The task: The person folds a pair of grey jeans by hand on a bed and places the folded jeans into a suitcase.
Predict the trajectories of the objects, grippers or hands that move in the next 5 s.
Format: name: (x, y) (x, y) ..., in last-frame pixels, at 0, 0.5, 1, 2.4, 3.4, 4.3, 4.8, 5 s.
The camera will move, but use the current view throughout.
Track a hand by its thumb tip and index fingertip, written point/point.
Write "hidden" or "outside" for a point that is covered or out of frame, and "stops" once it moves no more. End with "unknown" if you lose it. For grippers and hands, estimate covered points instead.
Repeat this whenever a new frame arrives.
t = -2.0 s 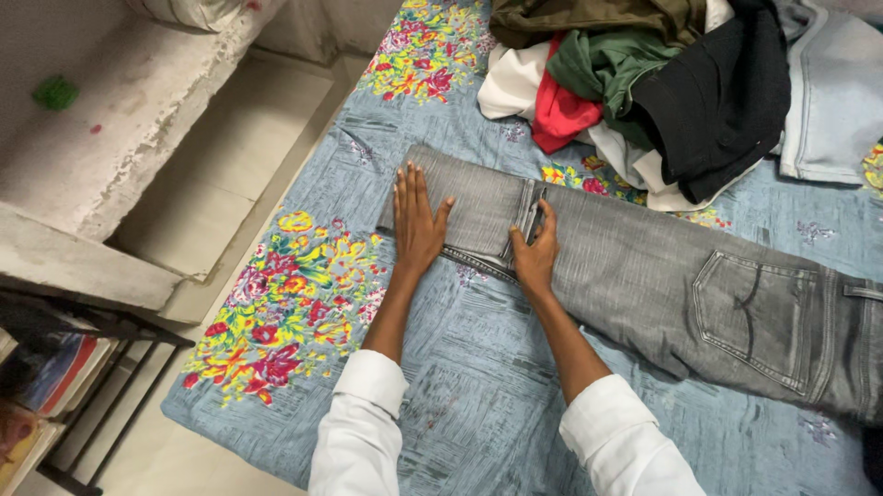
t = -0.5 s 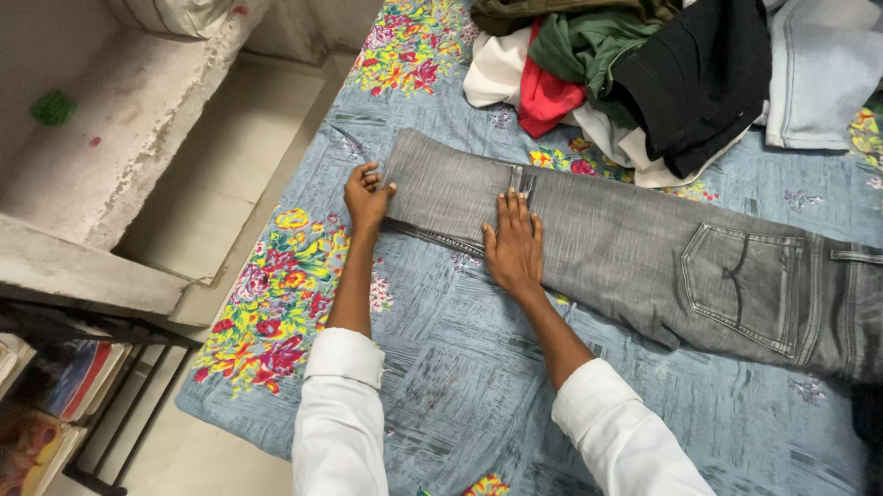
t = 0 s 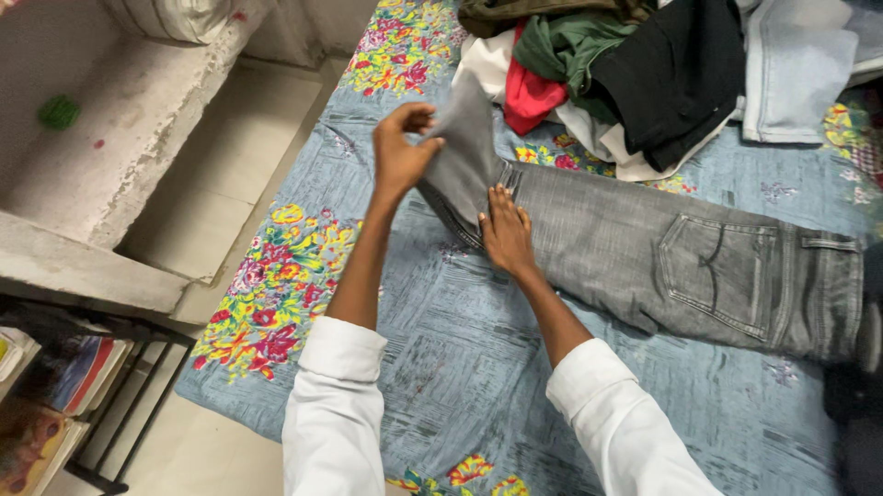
grey jeans: (628, 248) (681, 267) (681, 266) (662, 250) stops
left hand: (440, 141)/(433, 112) (614, 178)/(625, 146) (576, 177)/(550, 145) (567, 207)/(536, 165) (557, 201)/(537, 165) (562, 210)/(547, 171) (574, 216)/(548, 173) (571, 212)/(545, 168)
right hand: (484, 217)/(495, 190) (573, 184)/(575, 164) (647, 186)/(619, 181) (620, 196)/(647, 167) (611, 202)/(639, 177) (630, 212)/(651, 185) (585, 203)/(605, 177) (586, 202)/(606, 176)

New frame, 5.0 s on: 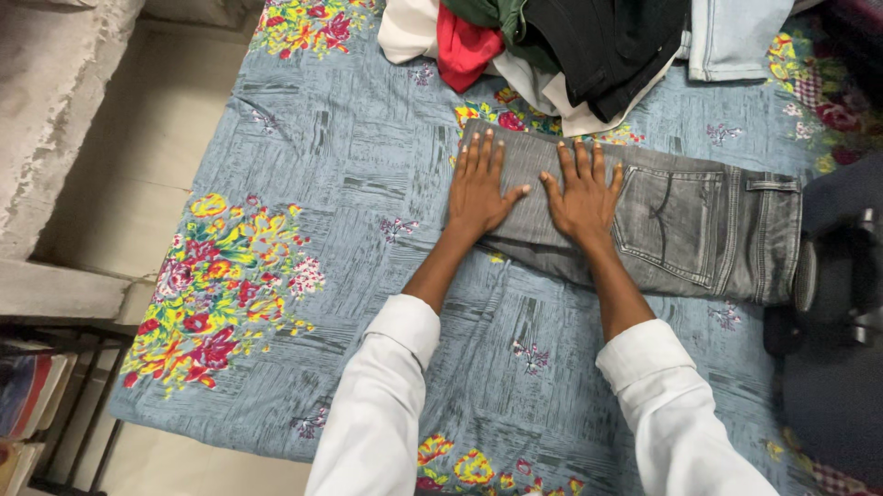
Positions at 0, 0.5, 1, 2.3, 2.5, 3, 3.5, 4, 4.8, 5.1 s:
grey jeans: (624, 215) (623, 213) (620, 218) (633, 234) (637, 233) (637, 233) (631, 230) (629, 233) (616, 230) (618, 235)
left hand: (529, 186)/(497, 139) (515, 169)/(485, 126) (513, 182)/(482, 138) (510, 198)/(483, 157) (510, 196)/(484, 156) (504, 198)/(484, 156) (502, 194)/(480, 154) (501, 195)/(480, 156) (465, 195)/(442, 180) (461, 192)/(446, 186)
right hand: (544, 174)/(564, 144) (545, 175)/(564, 143) (528, 192)/(546, 157) (542, 187)/(570, 149) (530, 181)/(548, 143) (494, 166)/(495, 134) (547, 182)/(573, 147) (569, 223)/(603, 186) (582, 243)/(619, 211) (576, 251)/(608, 219)

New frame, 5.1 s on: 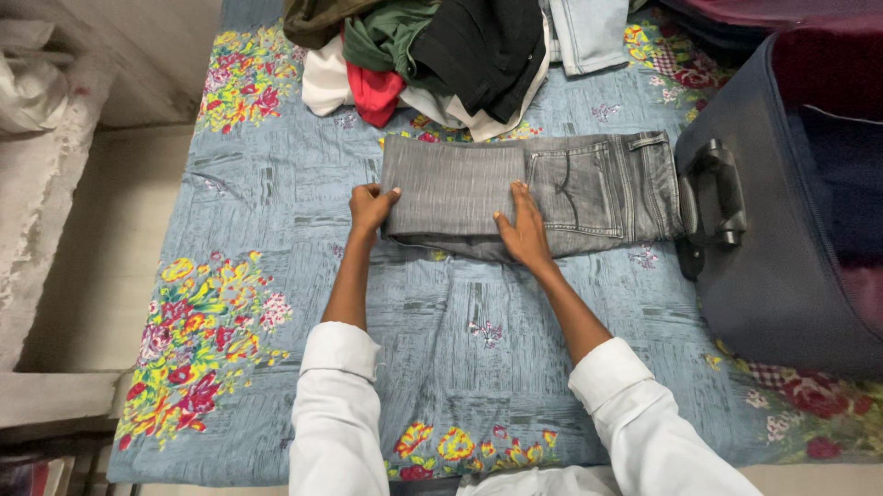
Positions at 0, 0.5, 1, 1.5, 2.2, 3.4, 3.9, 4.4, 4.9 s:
grey jeans: (530, 196) (494, 207) (435, 227) (468, 221) (490, 190) (506, 200) (503, 202) (504, 201) (508, 211)
left hand: (396, 193)/(385, 192) (355, 210)/(349, 211) (289, 224)/(283, 223) (402, 161)/(378, 155) (530, 187)/(508, 148) (485, 283)/(464, 244) (457, 286)/(461, 250) (476, 291)/(463, 247) (427, 179)/(421, 165)
right hand: (498, 215)/(516, 183) (463, 233)/(478, 202) (409, 256)/(421, 224) (423, 177)/(398, 167) (562, 167)/(509, 147) (576, 203)/(576, 182) (576, 208)/(576, 186) (570, 204)/(571, 182) (546, 131)/(547, 120)

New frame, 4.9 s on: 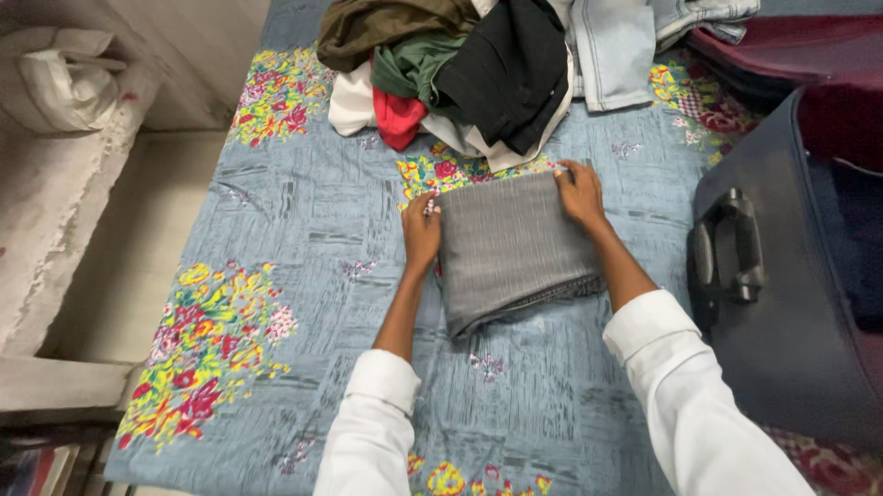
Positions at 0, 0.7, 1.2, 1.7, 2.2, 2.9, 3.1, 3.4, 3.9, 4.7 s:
left hand: (436, 210)/(432, 196) (434, 201)/(434, 198) (435, 202)/(424, 198) (432, 207)/(425, 212) (461, 268)/(432, 243) (501, 306)/(475, 267) (501, 308)/(477, 269) (503, 324)/(483, 279) (473, 301)/(453, 280) (462, 297)/(431, 287)
right hand: (558, 173)/(561, 162) (554, 177)/(558, 178) (560, 173)/(569, 166) (562, 184)/(568, 187) (540, 233)/(545, 200) (529, 269)/(532, 238) (530, 269)/(533, 239) (542, 276)/(546, 245) (569, 264)/(588, 239) (586, 275)/(576, 277)

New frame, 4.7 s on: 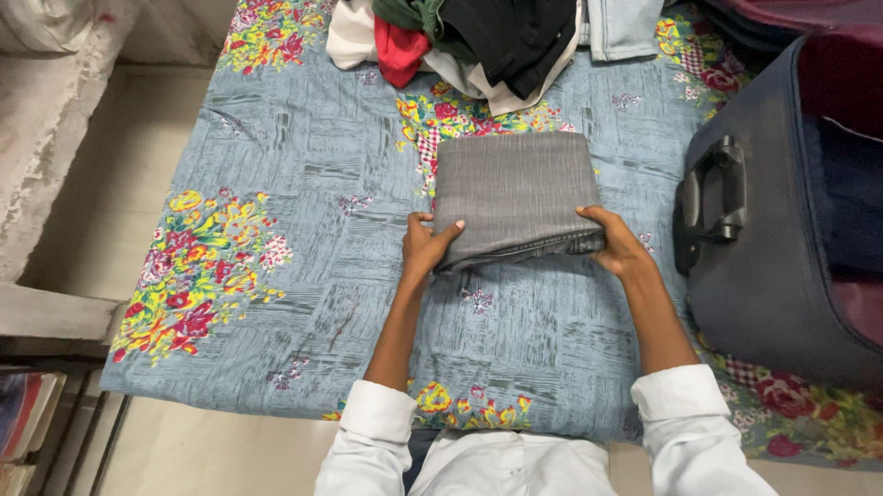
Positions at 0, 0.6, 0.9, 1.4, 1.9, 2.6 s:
grey jeans: (516, 196) (519, 219) (522, 229) (563, 215) outside outside
left hand: (460, 228)/(428, 220) (471, 245)/(447, 234) (467, 245)/(447, 238) (485, 262)/(473, 233) (778, 196)/(755, 148) outside
right hand: (581, 208)/(571, 213) (585, 231)/(573, 235) (590, 241)/(580, 244) (655, 253)/(647, 236) outside outside

